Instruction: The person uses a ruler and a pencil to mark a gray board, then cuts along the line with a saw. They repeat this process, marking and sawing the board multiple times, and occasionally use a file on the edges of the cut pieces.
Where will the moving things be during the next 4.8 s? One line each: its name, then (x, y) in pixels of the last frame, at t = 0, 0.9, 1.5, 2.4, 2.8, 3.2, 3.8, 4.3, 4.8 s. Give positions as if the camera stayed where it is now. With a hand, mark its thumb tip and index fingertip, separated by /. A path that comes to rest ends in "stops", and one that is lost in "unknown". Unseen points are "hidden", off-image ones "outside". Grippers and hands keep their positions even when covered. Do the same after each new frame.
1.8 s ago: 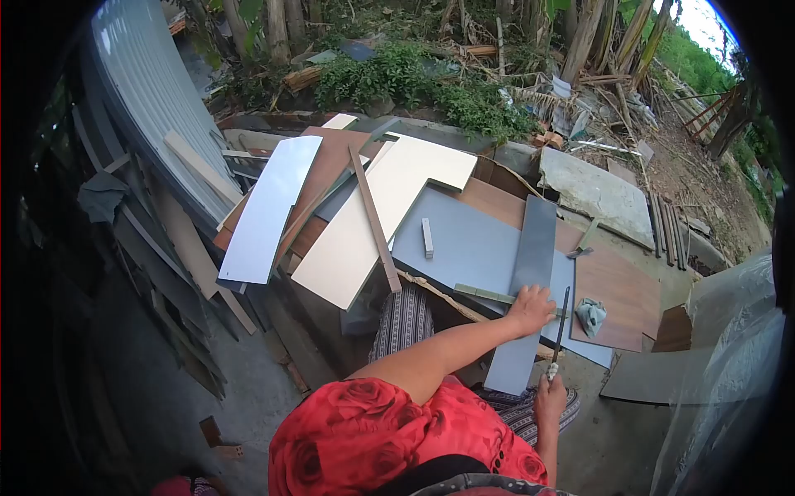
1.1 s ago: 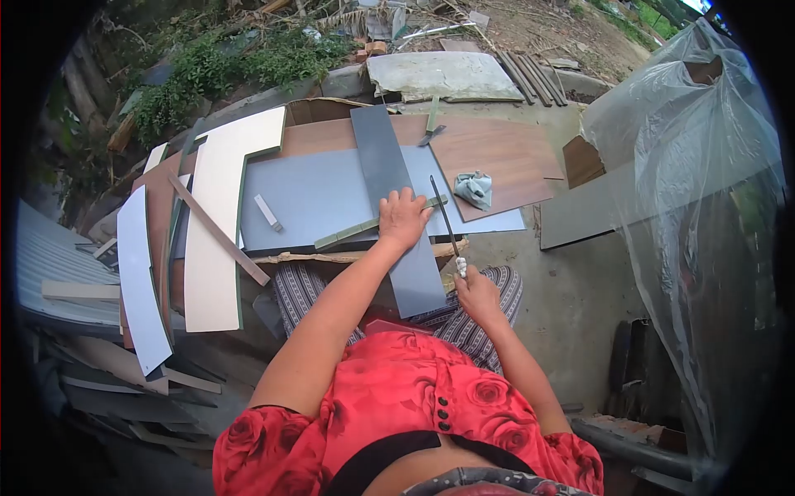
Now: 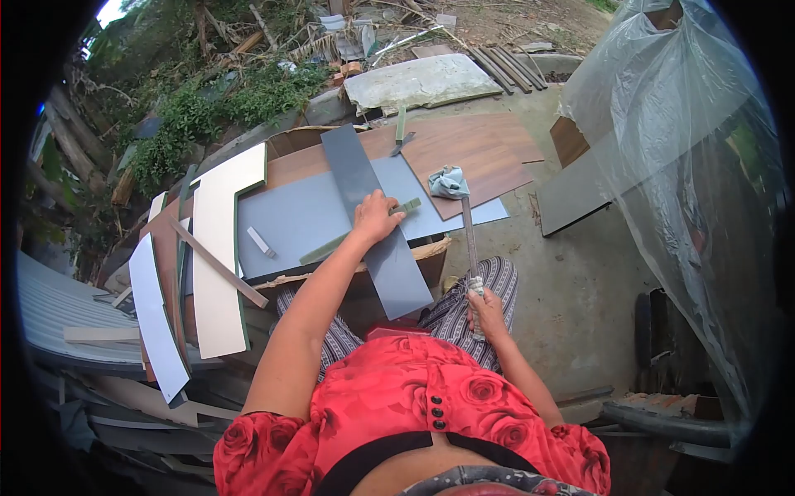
hacksaw blade with cloth-wrapped handle: (472, 254) (420, 216) (415, 210) (404, 193) (424, 226) (444, 193) (488, 234) stops
narrow green-edged gray strip: (360, 231) (361, 235) (358, 229) (357, 231) (356, 230) (357, 230) (357, 231) (331, 207) (296, 274)
left hand: (400, 216)/(395, 205) (405, 220)/(399, 215) (403, 218)/(398, 210) (401, 217)/(395, 210) (402, 216)/(396, 210) (402, 217)/(397, 208) (401, 215)/(403, 200) (359, 176)/(365, 175) (301, 227)/(305, 216)
right hand: (471, 291)/(468, 297) (435, 257)/(445, 261) (431, 247)/(441, 253) (418, 230)/(430, 236) (443, 271)/(456, 275) (448, 244)/(449, 252) (477, 271)/(477, 280) stops

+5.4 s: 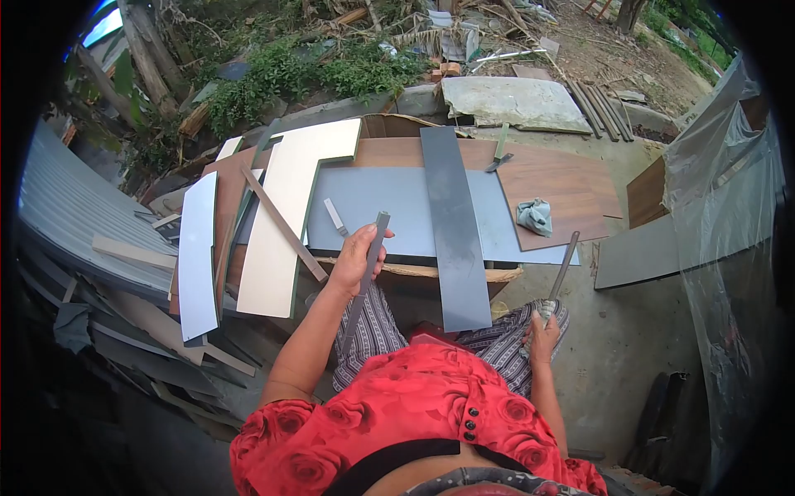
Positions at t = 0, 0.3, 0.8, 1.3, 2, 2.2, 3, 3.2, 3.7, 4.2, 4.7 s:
hacksaw blade with cloth-wrapped handle: (559, 279) (560, 278) (558, 280) (559, 277) (557, 281) (555, 279) (561, 282) (561, 281) (563, 284) (564, 280) (547, 259)
narrow green-edged gray strip: (366, 279) (365, 286) (335, 291) (327, 320) (337, 326) (336, 326) (373, 313) (391, 298) (436, 246) (443, 244) (449, 246)
left hand: (371, 226)/(388, 236) (366, 235)/(387, 243) (346, 247)/(359, 262) (327, 275)/(343, 294) (352, 285)/(364, 302) (352, 285)/(364, 304) (405, 277)/(403, 270) (450, 274)/(446, 260) (497, 250)/(496, 239) stops

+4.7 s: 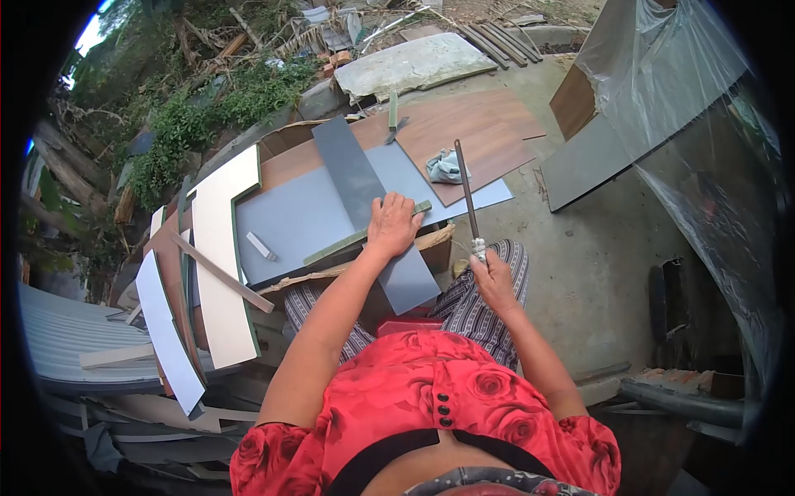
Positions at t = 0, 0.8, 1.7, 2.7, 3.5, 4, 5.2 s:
hacksaw blade with cloth-wrapped handle: (470, 206) (422, 211) (411, 193) (441, 246) (433, 237) (404, 191) (414, 211)
left hand: (420, 216)/(410, 209) (416, 218)/(409, 212) (414, 218)/(407, 212) (413, 216)/(408, 212) (401, 212)/(400, 208) (402, 215)/(401, 209) (402, 219)/(403, 211)
right hand: (476, 256)/(478, 266) (439, 258)/(452, 262) (430, 239)/(442, 239) (456, 296)/(470, 298) (449, 286)/(461, 286) (423, 233)/(434, 231) (435, 253)/(446, 252)

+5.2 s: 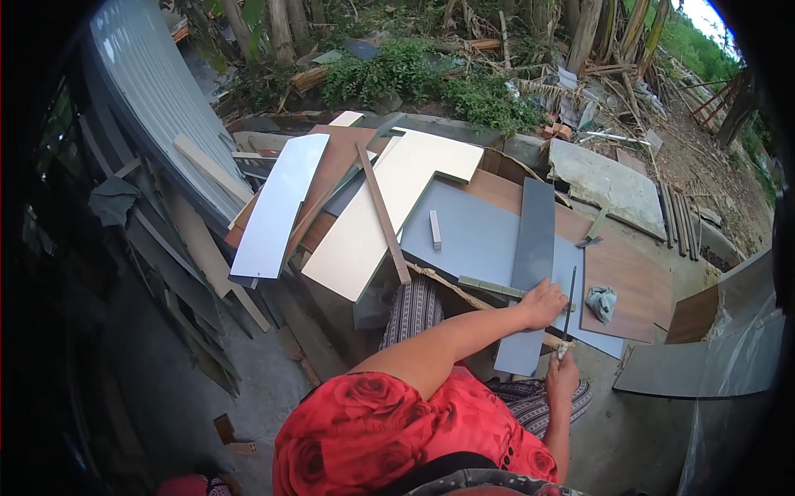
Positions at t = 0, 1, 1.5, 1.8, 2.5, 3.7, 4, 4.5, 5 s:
hacksaw blade with cloth-wrapped handle: (568, 315) (568, 314) (571, 293) (562, 336) (562, 335) (572, 295) stops
narrow green-edged gray strip: (517, 293) (518, 295) (520, 297) (520, 293) (520, 293) (546, 299) (627, 323) stops
left hand: (552, 311)/(557, 306) (555, 309)/(558, 306) (557, 310)/(559, 305) (558, 311)/(559, 305) (558, 311)/(559, 304) (559, 310)/(561, 303) (601, 316)/(595, 312) outside/(687, 471) outside/(685, 451)
right hand: (556, 354)/(560, 360) (553, 356)/(557, 362) (560, 334)/(565, 341) (545, 376)/(549, 381) (545, 377)/(549, 383) (556, 333)/(562, 337) (558, 335)/(562, 341) unknown

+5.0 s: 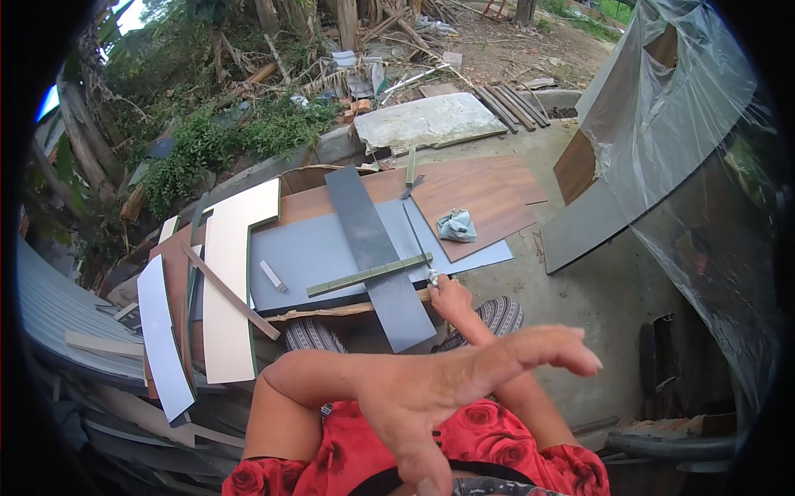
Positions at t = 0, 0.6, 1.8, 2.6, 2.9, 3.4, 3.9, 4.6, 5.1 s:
hacksaw blade with cloth-wrapped handle: (420, 246) (419, 244) (428, 246) (442, 285) (439, 283) (422, 239) (443, 286) (436, 276) (436, 278)
left hand: outside/(582, 342) (412, 257)/(403, 254) (421, 272)/(416, 267) (423, 263)/(415, 261) (420, 262)/(412, 259) stops
right hand: (431, 286)/(440, 286) (429, 285)/(439, 285) (435, 289)/(447, 291) (451, 332)/(462, 332) (452, 330)/(462, 327) (432, 278)/(442, 280) (454, 331)/(465, 333) (450, 321)/(461, 322) (446, 322)/(458, 324)

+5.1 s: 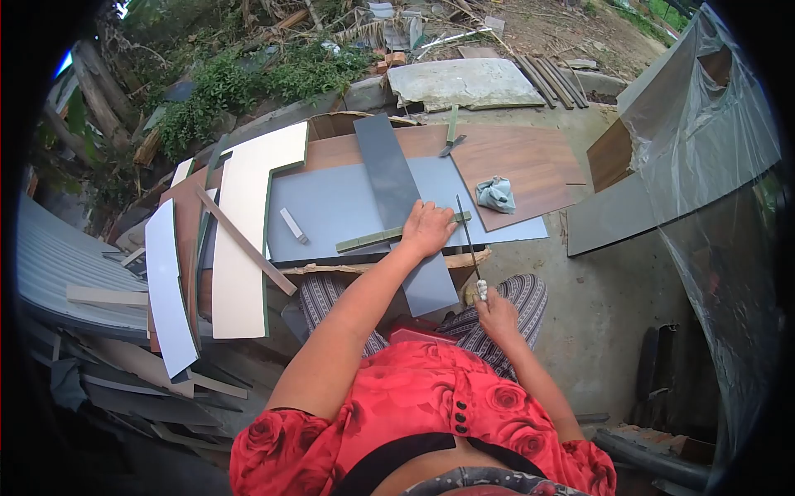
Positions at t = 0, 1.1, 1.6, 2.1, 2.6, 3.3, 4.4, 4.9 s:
hacksaw blade with cloth-wrapped handle: (471, 247) (465, 228) (468, 244) (458, 205) (466, 235) (461, 220) (505, 282) (510, 283)
narrow green-edged gray strip: (402, 231) (400, 229) (400, 229) (400, 229) (398, 228) (399, 228) (418, 220) (415, 234)
left hand: (453, 226)/(446, 221) (451, 223)/(444, 218) (451, 222)/(443, 218) (452, 223)/(443, 217) (448, 218)/(440, 213) (449, 219)/(441, 214) (462, 215)/(448, 209) (460, 224)/(458, 208)
right hand: (476, 295)/(486, 297) (473, 273)/(480, 278) (475, 293)/(485, 294) (464, 248)/(473, 251) (476, 283)/(488, 288) (467, 267)/(476, 272) (500, 326)/(502, 335) (504, 322)/(505, 332)

